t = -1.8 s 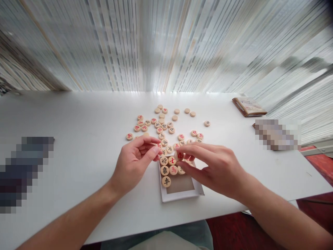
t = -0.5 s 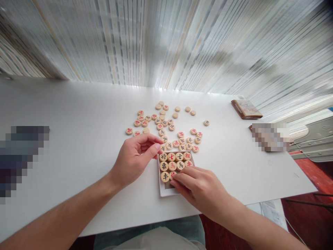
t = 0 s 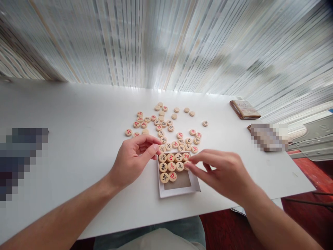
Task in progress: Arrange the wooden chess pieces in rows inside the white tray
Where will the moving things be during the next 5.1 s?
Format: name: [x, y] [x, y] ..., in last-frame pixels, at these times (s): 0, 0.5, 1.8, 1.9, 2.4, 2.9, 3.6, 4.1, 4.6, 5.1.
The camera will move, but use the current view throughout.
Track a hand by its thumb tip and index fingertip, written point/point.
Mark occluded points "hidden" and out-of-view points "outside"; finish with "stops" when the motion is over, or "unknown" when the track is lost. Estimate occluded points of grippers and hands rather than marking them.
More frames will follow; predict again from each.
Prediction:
round wooden chess piece with red character: [193, 133] [193, 133] [165, 137] [162, 139] [165, 146] [166, 146] [166, 150] [165, 146] [170, 154] [166, 151]
left hand: [160, 145]/[162, 147] [147, 134]/[148, 137] [160, 143]/[161, 140] [160, 143]/[160, 139] [164, 149]/[166, 144] [166, 148]/[167, 145] [166, 157]/[167, 147] [165, 153]/[166, 141] [168, 160]/[171, 152] [167, 158]/[169, 146]
right hand: [187, 163]/[190, 166] [199, 118]/[198, 122] [160, 145]/[161, 137] [159, 145]/[158, 135] [166, 150]/[161, 139] [166, 148]/[163, 141] [164, 155]/[164, 149] [167, 151]/[162, 145] [164, 165]/[170, 153] [167, 151]/[167, 150]

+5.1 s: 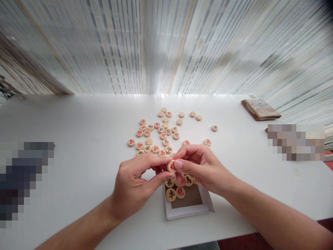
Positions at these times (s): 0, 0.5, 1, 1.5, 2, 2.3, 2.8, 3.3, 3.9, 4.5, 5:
round wooden chess piece with red character: [172, 167] [176, 169] [176, 168] [174, 169] [174, 168] [170, 161] [170, 160] [170, 159] [170, 159] [172, 161] [172, 162]
left hand: [173, 175]/[175, 162] [174, 175]/[178, 168] [175, 175]/[180, 168] [174, 177]/[176, 168] [173, 176]/[173, 166] [169, 169]/[172, 155] [167, 165]/[170, 157] [170, 169]/[170, 153] [167, 164]/[170, 152] [171, 163]/[180, 166] [176, 164]/[184, 157]
right hand: [173, 169]/[173, 166] [172, 190]/[178, 168] [171, 183]/[177, 170] [174, 172]/[173, 169] [174, 189]/[172, 166] [173, 171]/[169, 157] [172, 171]/[170, 158] [172, 163]/[163, 154] [171, 174]/[173, 159] [171, 166]/[172, 161] [169, 166]/[169, 159]

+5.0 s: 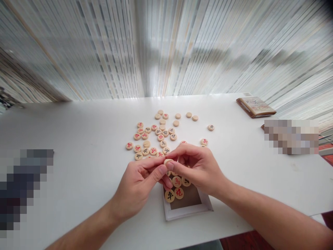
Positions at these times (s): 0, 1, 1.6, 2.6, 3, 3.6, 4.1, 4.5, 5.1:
round wooden chess piece with red character: [169, 164] [170, 165] [170, 164] [167, 163] [167, 161] [172, 162] [185, 201] [179, 198] [180, 195]
left hand: [172, 165]/[180, 158] [171, 166]/[179, 162] [169, 166]/[176, 159] [168, 168]/[166, 159] [164, 162]/[162, 158] [157, 155]/[159, 154] stops
right hand: [165, 168]/[166, 161] [167, 172]/[167, 162] [170, 168]/[165, 161] [169, 167]/[166, 159] [168, 166]/[164, 157] [171, 167]/[167, 158] [188, 204]/[180, 199] [185, 201]/[181, 201] [185, 199]/[182, 200]

